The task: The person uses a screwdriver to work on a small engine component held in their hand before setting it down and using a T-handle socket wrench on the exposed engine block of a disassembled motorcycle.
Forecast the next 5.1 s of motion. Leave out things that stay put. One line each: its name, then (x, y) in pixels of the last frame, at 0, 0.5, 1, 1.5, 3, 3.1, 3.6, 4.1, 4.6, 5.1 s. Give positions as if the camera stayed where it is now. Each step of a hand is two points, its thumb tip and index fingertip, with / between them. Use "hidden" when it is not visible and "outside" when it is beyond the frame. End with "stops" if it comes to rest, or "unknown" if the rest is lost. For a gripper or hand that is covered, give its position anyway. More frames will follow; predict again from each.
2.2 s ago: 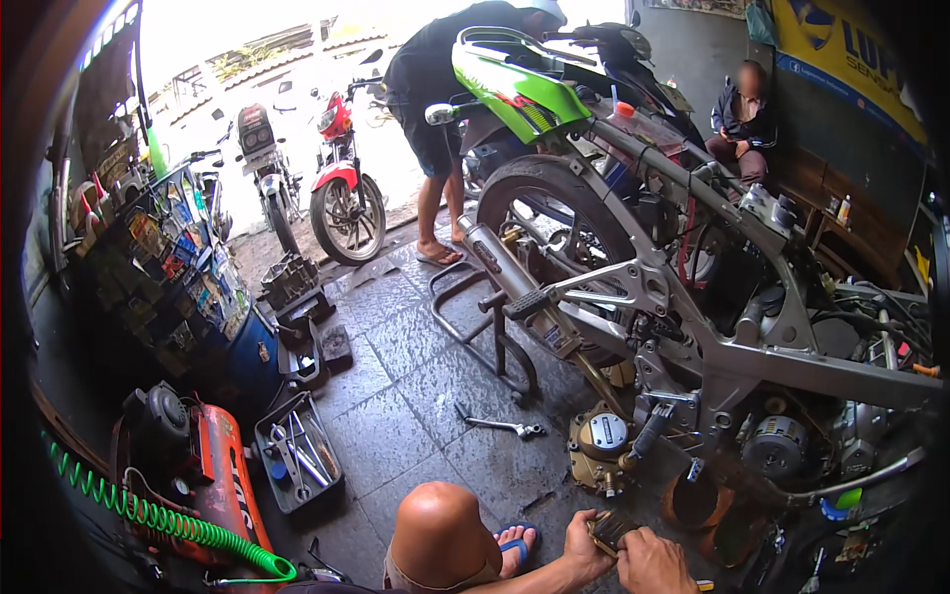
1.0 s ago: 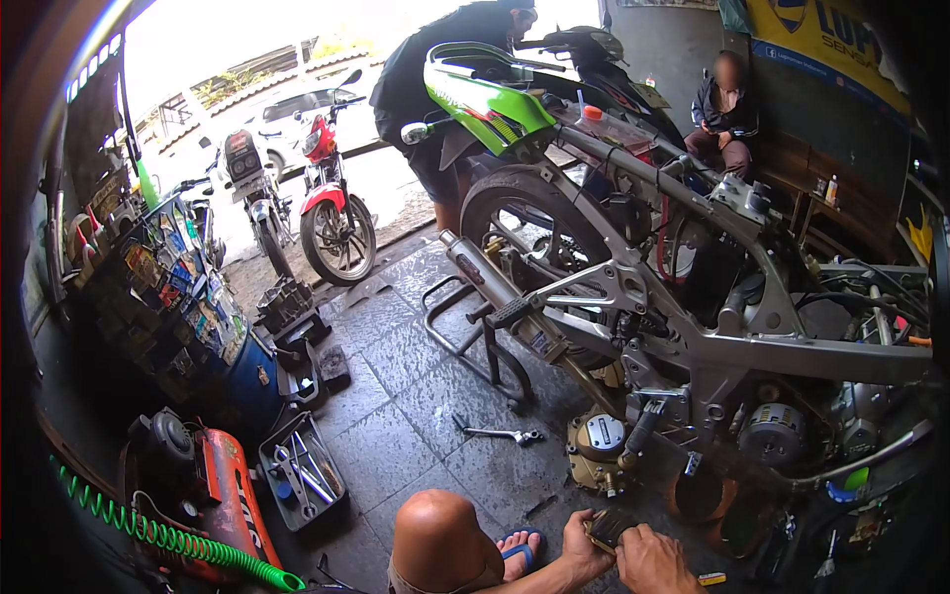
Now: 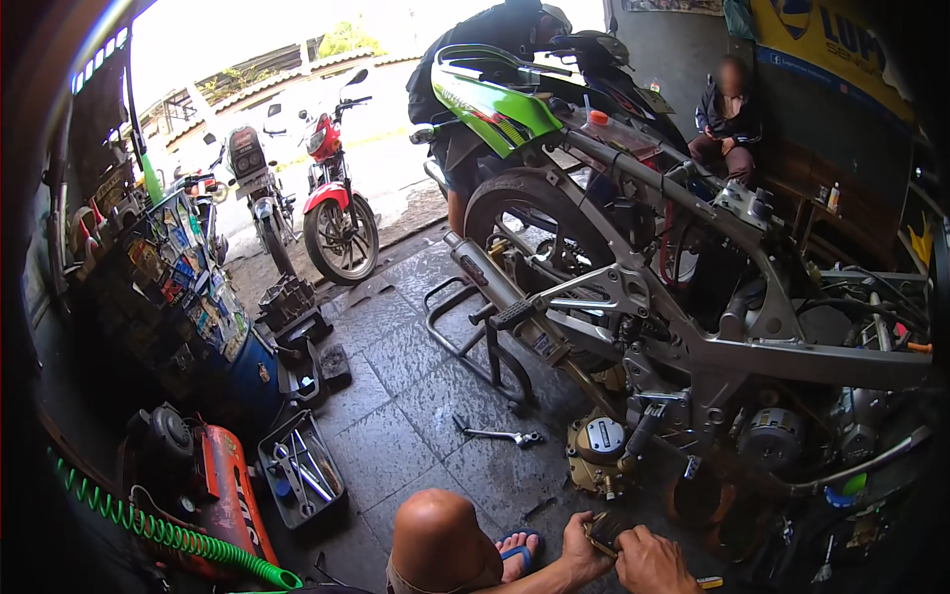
reed valve block with yellow gasket: (609, 530) (606, 529) (603, 535) (608, 535) (605, 545) (610, 549) (618, 556) (622, 556) (636, 581) (621, 574)
slotted metal reed stopper plate: hidden hidden hidden (612, 532) (608, 544) (613, 547) (620, 558) (624, 557) (639, 580) (624, 574)
left hand: (593, 513)/(614, 512) (591, 509)/(612, 508) (591, 510)/(610, 514) (589, 514)/(601, 519) (589, 520)/(601, 524) (594, 523)/(606, 527) (608, 530)/(621, 536) (610, 529)/(622, 534) (625, 557)/(634, 561) (609, 549)/(620, 553)
right hand: (626, 551)/(626, 545) (620, 546)/(629, 541) (625, 550)/(628, 542) (619, 552)/(624, 545) outside outside (655, 583)/(655, 583) (688, 571)/(682, 572) (655, 574)/(654, 575) (650, 542)/(653, 542)

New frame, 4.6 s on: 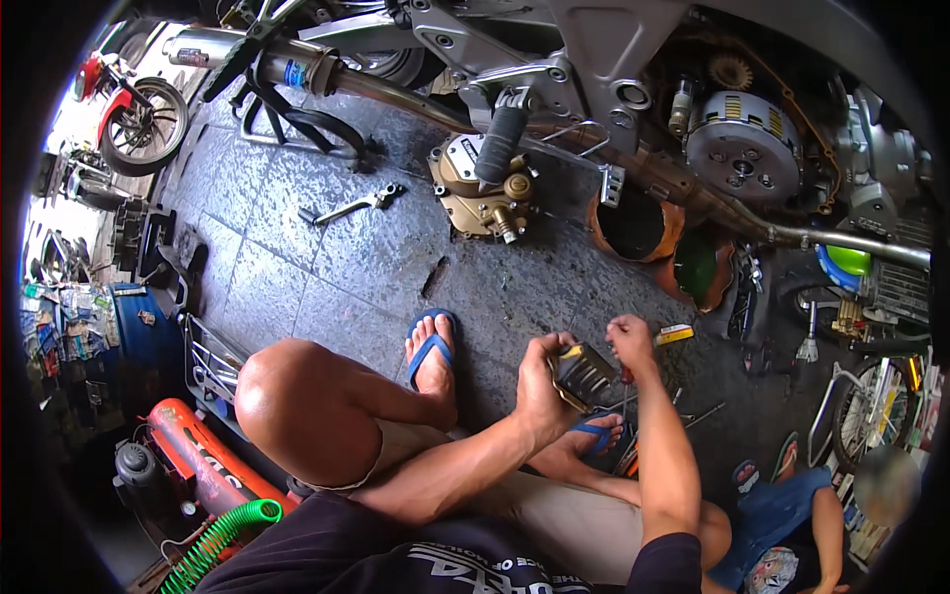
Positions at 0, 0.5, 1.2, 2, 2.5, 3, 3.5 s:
reed valve block with yellow gasket: (580, 374) (558, 359) (564, 330) (565, 330) (569, 338) (541, 335) (552, 322)
red and black screwdriver: (626, 380) hidden hidden hidden hidden (593, 353) hidden
slotted metal reed stopper plate: (585, 373) (563, 359) (568, 328) (571, 334) (573, 337) (542, 333) (553, 319)
left hand: (554, 338)/(568, 344) (531, 325)/(549, 327) (536, 300)/(554, 304) (541, 304)/(560, 310) (547, 305)/(562, 312) (514, 313)/(526, 318) (527, 303)/(544, 305)
right hand: (611, 326)/(610, 326) (591, 282)/(595, 281) (577, 340)/(588, 340) (568, 350)/(578, 346) (596, 334)/(603, 329) (594, 295)/(600, 294) (568, 333)/(578, 314)

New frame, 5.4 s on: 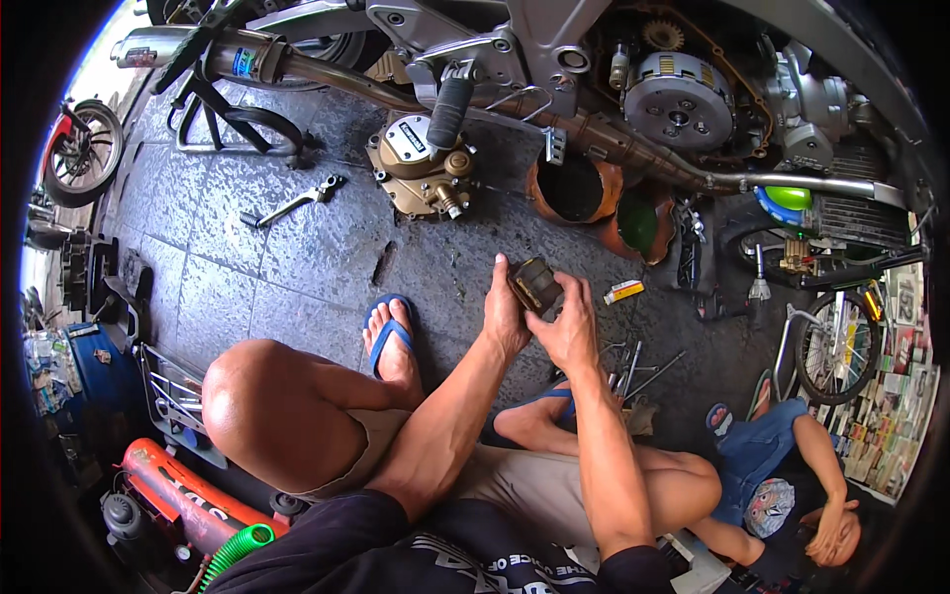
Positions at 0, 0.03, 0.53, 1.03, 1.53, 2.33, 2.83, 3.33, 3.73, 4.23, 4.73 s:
reed valve block with yellow gasket: (534, 285) (535, 285) (537, 283) (536, 279) (521, 277) (513, 275) (556, 274) (604, 318) (567, 316) (554, 304) (557, 306)
red and black screwdriver: hidden hidden hidden hidden (588, 344) (569, 342) (588, 351) (635, 375) (647, 369) (629, 354) (622, 349)
slotted metal reed stopper plate: hidden hidden hidden hidden hidden hidden hidden (607, 321) (570, 316) (557, 302) (560, 305)
thin olive reed petal sheet: (537, 282) (538, 282) (540, 280) (539, 280) hidden hidden hidden (553, 262) stops
left hand: (498, 256)/(536, 264) (499, 256)/(536, 264) (502, 262)/(539, 264) (504, 260)/(537, 264) (485, 261)/(521, 255) (477, 262)/(512, 250) (522, 274)/(558, 257) (567, 302)/(613, 301) (555, 278)/(587, 282) (522, 273)/(545, 275) (527, 276)/(546, 278)
right hand: (530, 313)/(559, 272) (530, 313)/(560, 273) (534, 310)/(563, 277) (551, 297)/(559, 292) (608, 289)/(610, 291) (552, 281)/(554, 272) (572, 292)/(582, 265) (633, 326)/(626, 288) (656, 295)/(650, 286) (721, 337)/(722, 314) (702, 332)/(706, 304)

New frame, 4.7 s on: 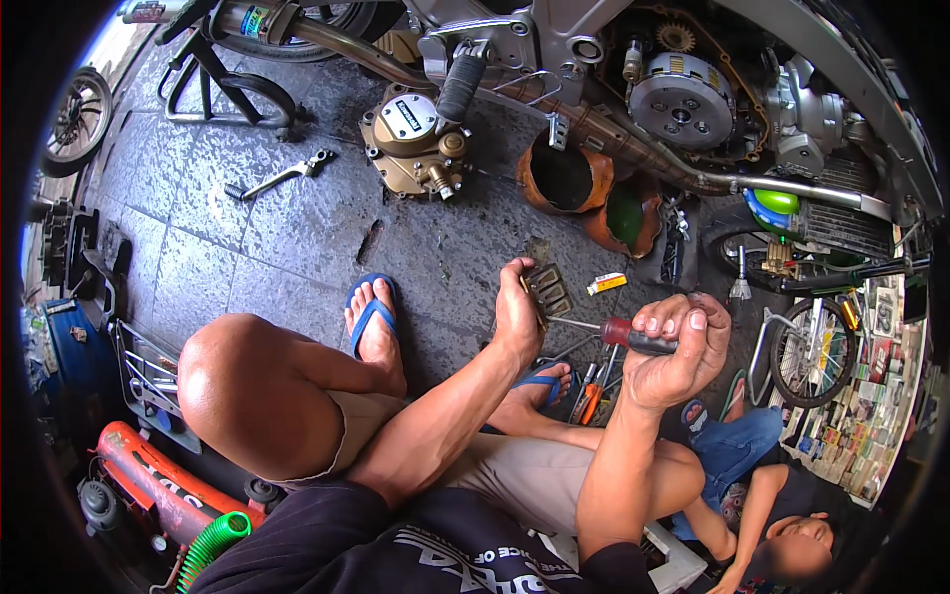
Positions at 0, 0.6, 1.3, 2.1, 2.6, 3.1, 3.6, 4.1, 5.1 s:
reed valve block with yellow gasket: (545, 293) (521, 293) (519, 295) (526, 296) (520, 298) (520, 298) (520, 297) (523, 297) (530, 298)
red and black screwdriver: (617, 331) (597, 325) (601, 321) (597, 301) (598, 309) (597, 313) (595, 310) (598, 307) (600, 298)
slotted metal reed stopper plate: (548, 291) (523, 292) (522, 293) (529, 293) (523, 296) (524, 295) (523, 295) (526, 295) (533, 296)
left hand: (516, 261)/(534, 265) (490, 264)/(504, 270) (491, 266)/(507, 272) (499, 265)/(516, 269) (497, 270)/(510, 274) (496, 271)/(510, 274) (492, 269)/(505, 274) (499, 269)/(514, 275) (503, 269)/(513, 272)
right hand: (696, 317)/(700, 291) (625, 338)/(631, 304) (626, 321)/(635, 296) (618, 308)/(627, 287) (632, 313)/(642, 280) (625, 310)/(629, 291) (622, 313)/(631, 290) (618, 316)/(626, 295) (625, 297)/(637, 280)

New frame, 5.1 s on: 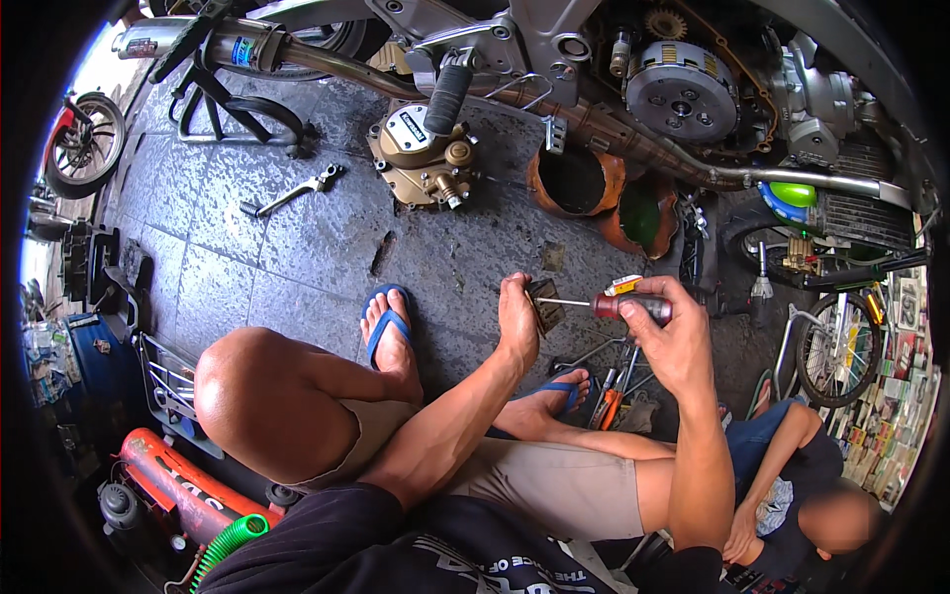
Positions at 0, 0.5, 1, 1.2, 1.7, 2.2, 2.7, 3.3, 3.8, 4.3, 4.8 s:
reed valve block with yellow gasket: (543, 304) (538, 306) (544, 307) (521, 304) (522, 295) (524, 286) (526, 276) (528, 282) stops
red and black screwdriver: (606, 306) (602, 308) (608, 310) (587, 298) (605, 311) (617, 314) (601, 308) (522, 383) stops
slotted metal reed stopper plate: (546, 303) (541, 306) (547, 307) hidden hidden hidden (529, 274) (532, 280) stops
left hand: (515, 276)/(526, 279) (513, 277)/(527, 279) (519, 276)/(529, 282) (499, 275)/(514, 279) (526, 269)/(535, 277) (524, 273)/(536, 285) (497, 247)/(514, 254) (500, 253)/(514, 256) (507, 264)/(512, 267) stops
right hand: (633, 304)/(646, 286) (640, 326)/(647, 296) (646, 304)/(662, 283) (624, 309)/(629, 278) (633, 303)/(642, 277) (644, 301)/(649, 280) (620, 298)/(622, 295) (543, 295)/(551, 307) (537, 313)/(541, 313) (541, 312)/(543, 307) (545, 296)/(544, 302)

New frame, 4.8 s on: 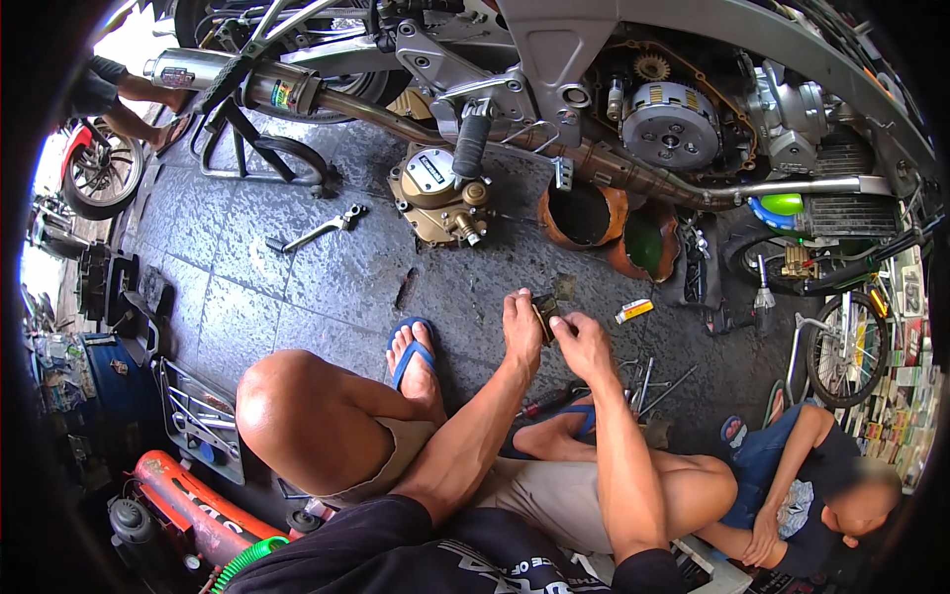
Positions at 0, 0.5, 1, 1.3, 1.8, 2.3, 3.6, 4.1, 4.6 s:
reed valve block with yellow gasket: (545, 316) (550, 317) (554, 309) (549, 309) (547, 314) (545, 314) (521, 321) stops
slotted metal reed stopper plate: (548, 312) hidden hidden hidden (550, 313) hidden (563, 291) hidden hidden
left hand: (523, 290)/(530, 295) (531, 290)/(533, 294) (533, 287)/(540, 294) (522, 286)/(533, 293) (518, 286)/(534, 290) (533, 285)/(539, 290) (499, 293)/(521, 296) stops
right hand: (559, 322)/(558, 327) (562, 324)/(565, 319) (562, 319)/(568, 320) (554, 323)/(559, 320) (591, 314)/(590, 309) (554, 314)/(557, 312) (571, 303)/(575, 311) (694, 294)/(688, 308) (549, 288)/(549, 282)

